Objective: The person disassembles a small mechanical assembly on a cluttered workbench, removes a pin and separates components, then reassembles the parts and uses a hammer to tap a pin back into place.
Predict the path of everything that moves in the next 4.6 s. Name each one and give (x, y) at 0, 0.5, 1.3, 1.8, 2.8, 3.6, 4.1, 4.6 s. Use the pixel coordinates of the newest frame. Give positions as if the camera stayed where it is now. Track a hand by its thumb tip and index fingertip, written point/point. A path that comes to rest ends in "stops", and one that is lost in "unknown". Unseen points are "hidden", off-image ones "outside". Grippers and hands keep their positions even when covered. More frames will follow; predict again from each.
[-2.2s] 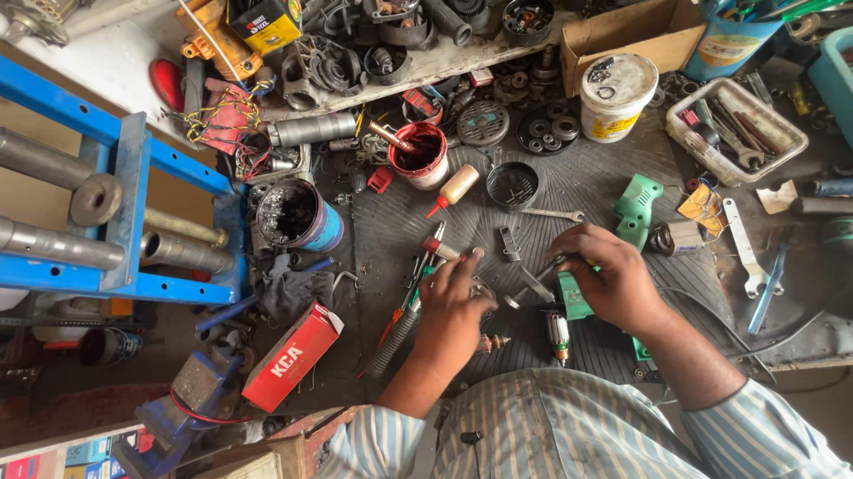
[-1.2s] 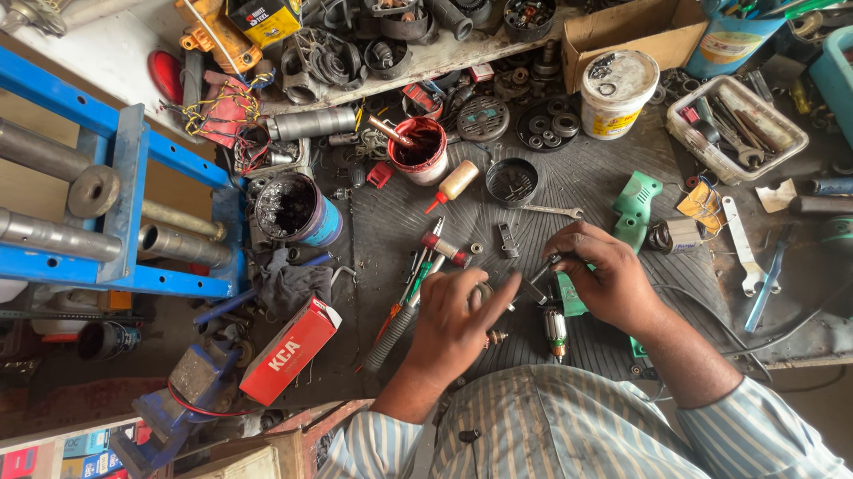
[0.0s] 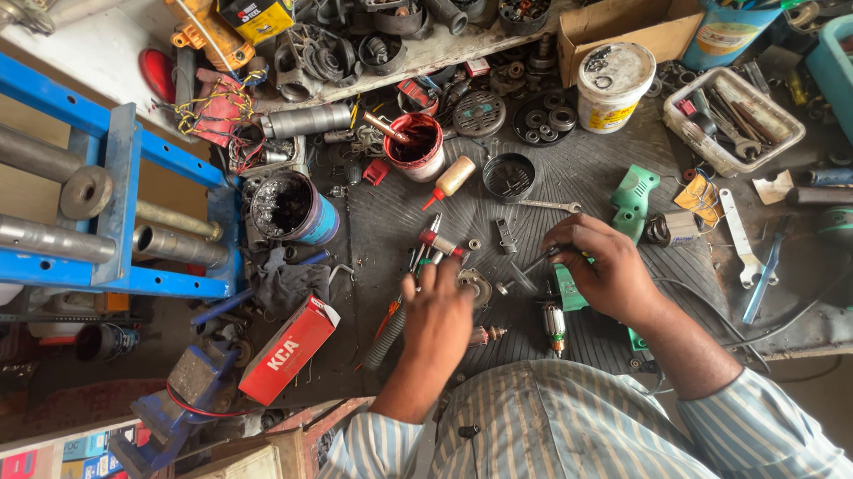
small metal bearing puller with T-handle screw: (525, 273) (529, 276) (531, 280) (527, 276) (525, 275) (527, 275) (521, 268) (514, 293)
left hand: (472, 292)/(485, 276) (473, 285)/(490, 259) (483, 335)/(485, 324) (467, 299)/(502, 313) (472, 301)/(512, 321) (469, 289)/(482, 265) (500, 305)/(500, 276) (493, 318)/(504, 282)
right hand: (561, 257)/(551, 246) (562, 257)/(552, 244) (562, 260)/(556, 250) (558, 259)/(552, 247) (559, 259)/(550, 246) (561, 261)/(551, 250) (541, 267)/(533, 260) (537, 284)/(533, 290)

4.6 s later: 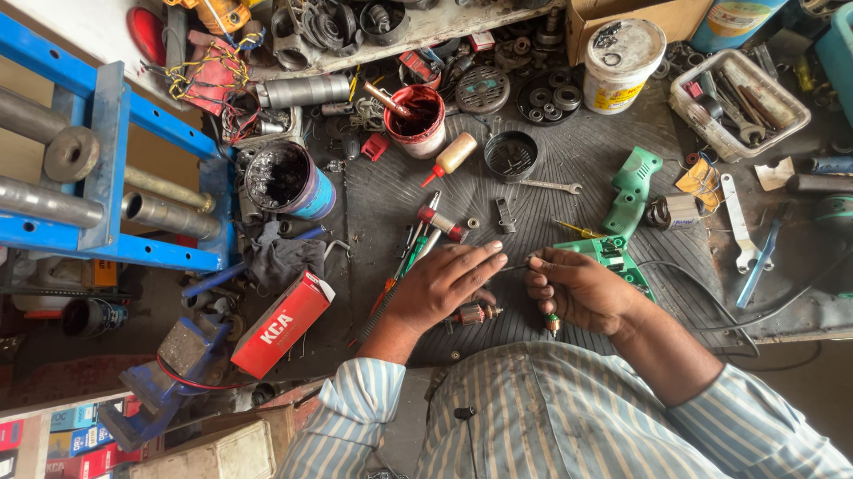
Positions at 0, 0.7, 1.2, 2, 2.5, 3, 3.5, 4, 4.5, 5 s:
small metal bearing puller with T-handle screw: (514, 269) (505, 280) (514, 265) (516, 281) (515, 284) (511, 275) (507, 280) (479, 288) (465, 305) (494, 300)
left hand: (493, 293)/(507, 255) (481, 269)/(486, 295) (485, 291)/(495, 279) (424, 270)/(445, 296) (415, 264)/(444, 301) (477, 282)/(491, 280) (490, 287)/(490, 275) (459, 293)/(461, 283) (444, 309)/(448, 300) (472, 306)/(475, 292)
right hand: (538, 260)/(533, 267) (537, 286)/(528, 271) (546, 267)/(540, 257) (548, 273)/(544, 265) (549, 275)/(543, 268) (546, 269)/(541, 260) (529, 277)/(533, 280) (522, 328)/(498, 315) (510, 333)/(481, 328) (548, 314)/(509, 277)

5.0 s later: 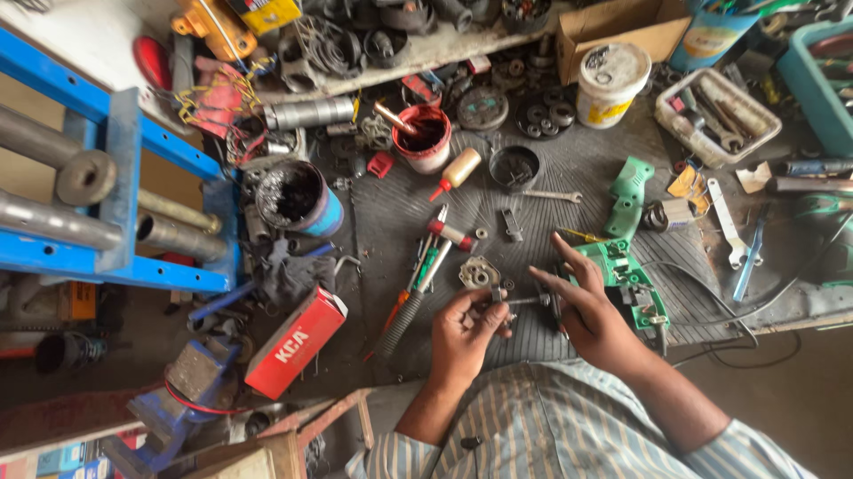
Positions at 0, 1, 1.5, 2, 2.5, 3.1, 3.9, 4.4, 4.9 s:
small metal bearing puller with T-handle screw: (521, 301) (549, 270) (529, 279) (547, 271) (547, 290) stops
left hand: (501, 307)/(502, 295) (529, 278)/(527, 267) (510, 284)/(509, 276) (532, 276)/(528, 266) (528, 297)/(526, 287) (529, 291)/(525, 280) (532, 296)/(528, 283) (534, 292)/(532, 280) (536, 290)/(533, 278)
right hand: (573, 311)/(536, 278) (597, 290)/(565, 287) (580, 308)/(542, 293) (579, 301)/(572, 285) (592, 301)/(560, 278) (597, 313)/(557, 307) (599, 320)/(563, 316) (602, 308)/(563, 285) (599, 308)/(569, 293)

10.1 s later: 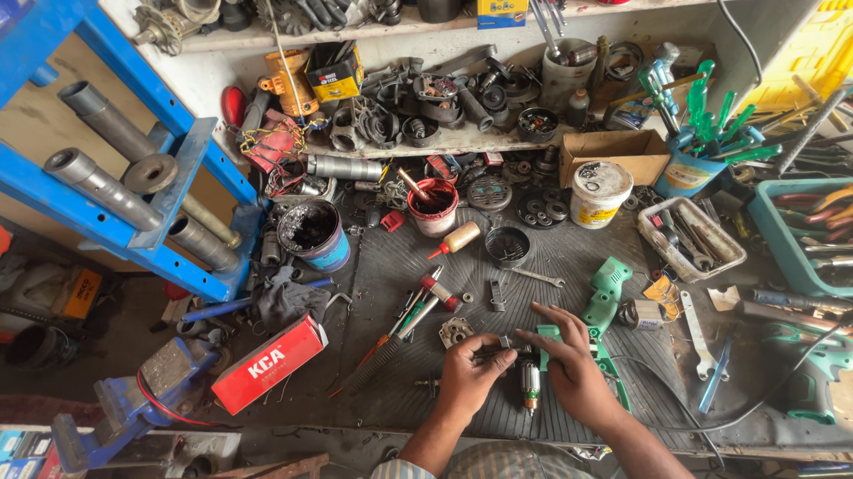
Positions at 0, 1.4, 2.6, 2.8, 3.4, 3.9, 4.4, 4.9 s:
small metal bearing puller with T-handle screw: (512, 346) (516, 351) (520, 344) (526, 342) (530, 340) (520, 343) (489, 344) (389, 350)
flat metal puller jaw: (496, 295) (496, 295) (497, 288) (500, 299) (509, 337) (501, 351) (481, 356) hidden
left hand: (511, 354)/(508, 347) (520, 359)/(514, 347) (511, 291)/(499, 294) (514, 296)/(489, 267) (508, 350)/(512, 335) (506, 357)/(509, 326) (475, 351)/(475, 337) (372, 347)/(376, 332)
right hand: (560, 369)/(522, 340) (558, 366)/(524, 336) (536, 349)/(540, 344) (542, 344)/(558, 332) (544, 344)/(564, 333) (539, 350)/(557, 339) (506, 352)/(526, 328) (509, 385)/(510, 371)

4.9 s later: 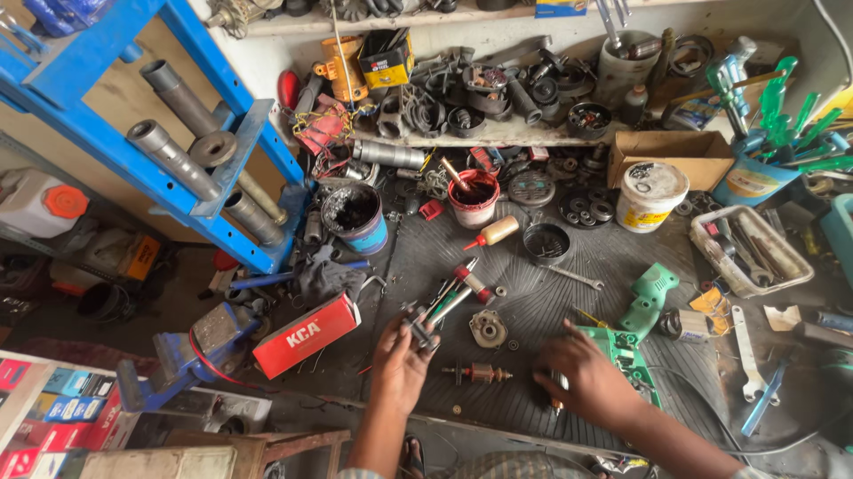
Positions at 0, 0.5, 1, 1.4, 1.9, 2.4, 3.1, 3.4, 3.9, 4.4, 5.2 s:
small metal bearing puller with T-handle screw: (421, 333) (431, 335) (431, 341) (427, 342) (413, 334) (442, 316) (462, 316) (466, 323) (410, 284) (418, 249) (414, 254)
flat metal puller jaw: (444, 289) (444, 289) (444, 289) (444, 289) (456, 294) (469, 300) (481, 316) (480, 315) hidden hidden hidden
left hand: (404, 328)/(409, 314) (414, 332)/(417, 318) (425, 340)/(421, 330) (428, 347)/(415, 322) (412, 337)/(401, 318) (440, 323)/(430, 302) (459, 321)/(448, 302) (461, 332)/(446, 306) (422, 289)/(394, 251) (427, 260)/(404, 220) (512, 350)/(512, 339)
right hand: (538, 380)/(540, 366) (541, 372)/(543, 357) (541, 366)/(546, 342) (476, 324)/(473, 298) (426, 292)/(419, 288) (470, 302)/(474, 280) (484, 326)/(486, 309) (483, 333)/(489, 318) (518, 339)/(516, 326) (641, 332)/(644, 318) (568, 397)/(540, 382)

